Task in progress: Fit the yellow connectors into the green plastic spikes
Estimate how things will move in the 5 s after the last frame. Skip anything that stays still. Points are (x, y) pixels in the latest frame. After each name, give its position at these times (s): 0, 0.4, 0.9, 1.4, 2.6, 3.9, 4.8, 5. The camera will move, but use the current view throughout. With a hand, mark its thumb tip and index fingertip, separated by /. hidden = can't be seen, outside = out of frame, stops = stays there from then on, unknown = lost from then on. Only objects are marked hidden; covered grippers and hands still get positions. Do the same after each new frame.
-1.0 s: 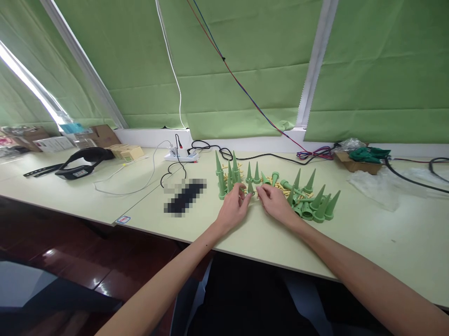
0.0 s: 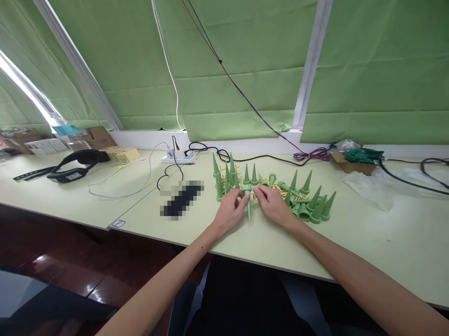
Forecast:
green plastic spike: (248, 202) (248, 194) (250, 190) (248, 197) (248, 197) (247, 194) (245, 203) (245, 203)
left hand: (249, 195)/(244, 202) (250, 198)/(246, 199) (246, 195)/(245, 194) (245, 192)/(241, 205) (243, 190)/(242, 203) (247, 195)/(247, 190) (245, 194)/(246, 185) (246, 194)/(246, 185)

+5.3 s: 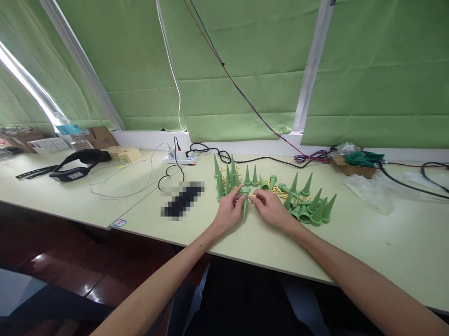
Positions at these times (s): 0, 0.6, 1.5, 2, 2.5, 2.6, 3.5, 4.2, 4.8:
yellow connector: hidden (253, 195) (247, 209) (247, 210) (247, 210) (247, 210) (248, 208) (246, 201) (246, 202)
left hand: (246, 196)/(246, 187) (243, 193)/(247, 186) (243, 192)/(245, 203) (247, 194)/(242, 207) (246, 194)/(242, 208) (247, 194)/(242, 208) (244, 192)/(243, 205) (244, 192)/(235, 204) (240, 190)/(238, 196)
right hand: (250, 196)/(256, 205) (251, 191)/(259, 206) (246, 209)/(253, 215) (246, 212)/(254, 217) (246, 212)/(255, 217) (246, 213)/(255, 218) (245, 214)/(257, 215) (254, 195)/(255, 202) (258, 200)/(246, 196)

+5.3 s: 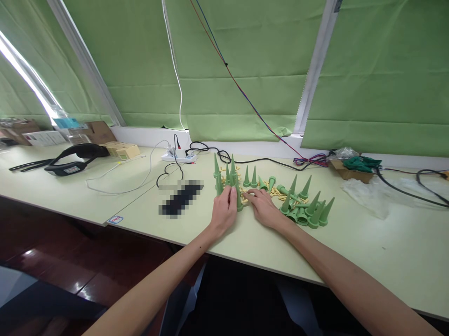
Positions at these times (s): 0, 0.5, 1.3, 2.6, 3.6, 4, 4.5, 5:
small yellow connector pin: (245, 194) (245, 195) (249, 197) (245, 192) (249, 189) (254, 187) (253, 190) (251, 192)
left hand: (235, 189)/(233, 201) (236, 190)/(234, 201) (236, 191)/(234, 203) (243, 195)/(243, 198) (239, 193)/(236, 195) (244, 197)/(239, 199) (245, 199)/(241, 206) (246, 198)/(244, 203)
right hand: (256, 203)/(241, 194) (254, 201)/(242, 196) (253, 201)/(251, 204) (250, 195)/(244, 195) (253, 192)/(248, 194) (258, 188)/(253, 191) (257, 190)/(254, 196) (255, 191)/(253, 198)

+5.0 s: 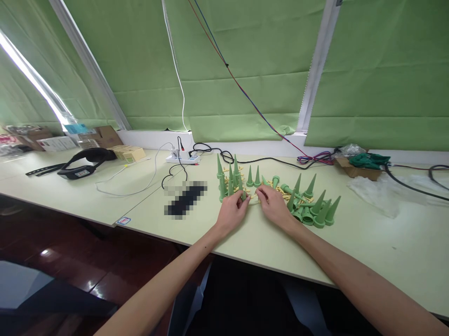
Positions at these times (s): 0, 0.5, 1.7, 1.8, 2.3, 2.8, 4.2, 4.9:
right hand: (258, 191)/(257, 198) (256, 193)/(254, 201) (256, 191)/(263, 203) (255, 191)/(264, 203) (254, 190)/(264, 206) (255, 193)/(255, 201) (254, 192)/(260, 202) (254, 192)/(263, 205)

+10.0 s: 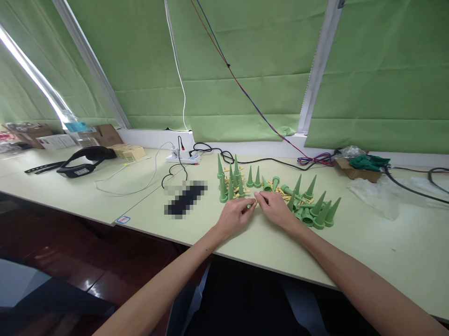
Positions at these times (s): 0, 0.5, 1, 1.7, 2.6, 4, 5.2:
green plastic spike: (248, 206) (247, 204) (247, 206) (247, 207) (247, 208) (247, 196) (241, 193)
yellow connector: (255, 204) (254, 203) (255, 203) (255, 205) (255, 206) (252, 200) (247, 196)
small yellow connector pin: (256, 200) (255, 198) (256, 199) (256, 201) (257, 201) (254, 197) (248, 193)
left hand: (254, 206)/(257, 208) (254, 204)/(256, 206) (253, 205)/(255, 207) (254, 206)/(256, 209) (254, 206)/(255, 210) (251, 202)/(247, 204) (256, 213)/(249, 221)
right hand: (256, 194)/(265, 206) (256, 193)/(261, 204) (255, 194)/(263, 206) (255, 195)/(264, 207) (255, 194)/(264, 209) (262, 192)/(258, 195) (260, 192)/(253, 186)

